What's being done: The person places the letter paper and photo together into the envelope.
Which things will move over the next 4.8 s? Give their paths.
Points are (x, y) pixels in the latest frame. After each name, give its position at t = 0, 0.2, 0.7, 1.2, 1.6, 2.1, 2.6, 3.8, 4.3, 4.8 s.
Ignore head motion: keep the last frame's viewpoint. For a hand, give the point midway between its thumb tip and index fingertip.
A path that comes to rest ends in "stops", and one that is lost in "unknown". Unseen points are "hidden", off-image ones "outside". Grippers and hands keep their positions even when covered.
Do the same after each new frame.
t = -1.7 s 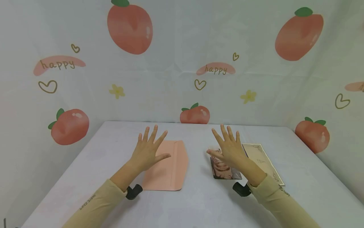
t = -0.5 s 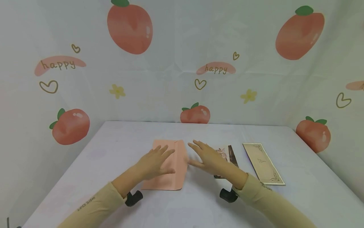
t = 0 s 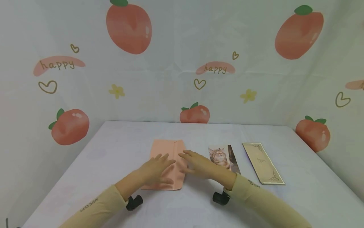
left hand: (172, 173) (171, 175) (173, 177) (173, 179) (172, 179) stops
right hand: (178, 163) (176, 167) (175, 170) (176, 173) (176, 174) (176, 173) (175, 173) (184, 163) (203, 157) (223, 153)

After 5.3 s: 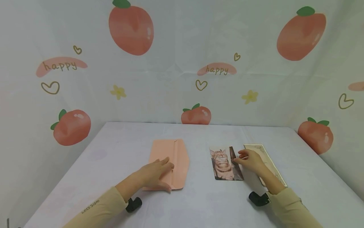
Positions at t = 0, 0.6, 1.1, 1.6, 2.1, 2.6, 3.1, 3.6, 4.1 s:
cat photo: (226, 163) (226, 163) (225, 163) (226, 162) (225, 159) (225, 157) (221, 156) (216, 155) (211, 155)
right hand: (236, 158) (236, 163) (235, 163) (237, 161) (237, 157) (236, 155) (231, 153) (227, 152) (220, 152)

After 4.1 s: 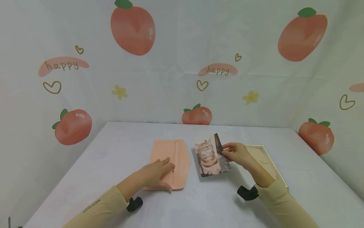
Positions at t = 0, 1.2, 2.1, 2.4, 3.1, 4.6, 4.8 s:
cat photo: (212, 155) (197, 157) (191, 161) (189, 161) (183, 162) (177, 162) (176, 163)
right hand: (221, 152) (206, 153) (200, 156) (197, 156) (191, 156) (183, 157) (183, 157)

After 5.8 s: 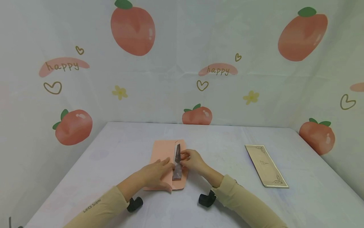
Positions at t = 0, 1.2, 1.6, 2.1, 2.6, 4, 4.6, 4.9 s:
right hand: (178, 159) (174, 161) (174, 161) (174, 161) (174, 161) (199, 156) (232, 154) (250, 152)

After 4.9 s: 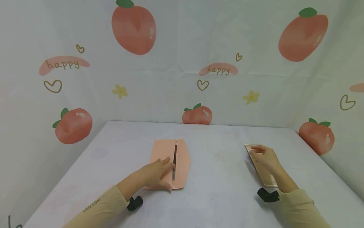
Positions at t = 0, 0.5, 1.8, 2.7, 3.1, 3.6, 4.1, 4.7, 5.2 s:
beige letter paper with ornate border: (266, 165) (266, 165) (265, 164) (259, 159) (253, 156) (247, 155) (242, 153) (235, 154) (228, 153)
right hand: (251, 151) (271, 157) (271, 163) (268, 153) (262, 150) (255, 148) (250, 146) (240, 146) (234, 145)

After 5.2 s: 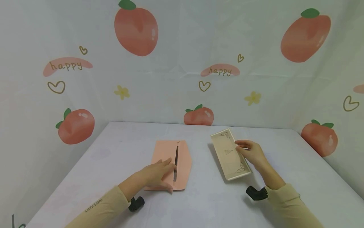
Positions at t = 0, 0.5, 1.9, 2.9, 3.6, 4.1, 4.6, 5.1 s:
beige letter paper with ornate border: (230, 154) (225, 155) (205, 158) (194, 161) (190, 162) (187, 162) (185, 162) (183, 162)
right hand: (236, 146) (230, 146) (211, 149) (200, 154) (195, 154) (193, 155) (191, 156) (189, 157)

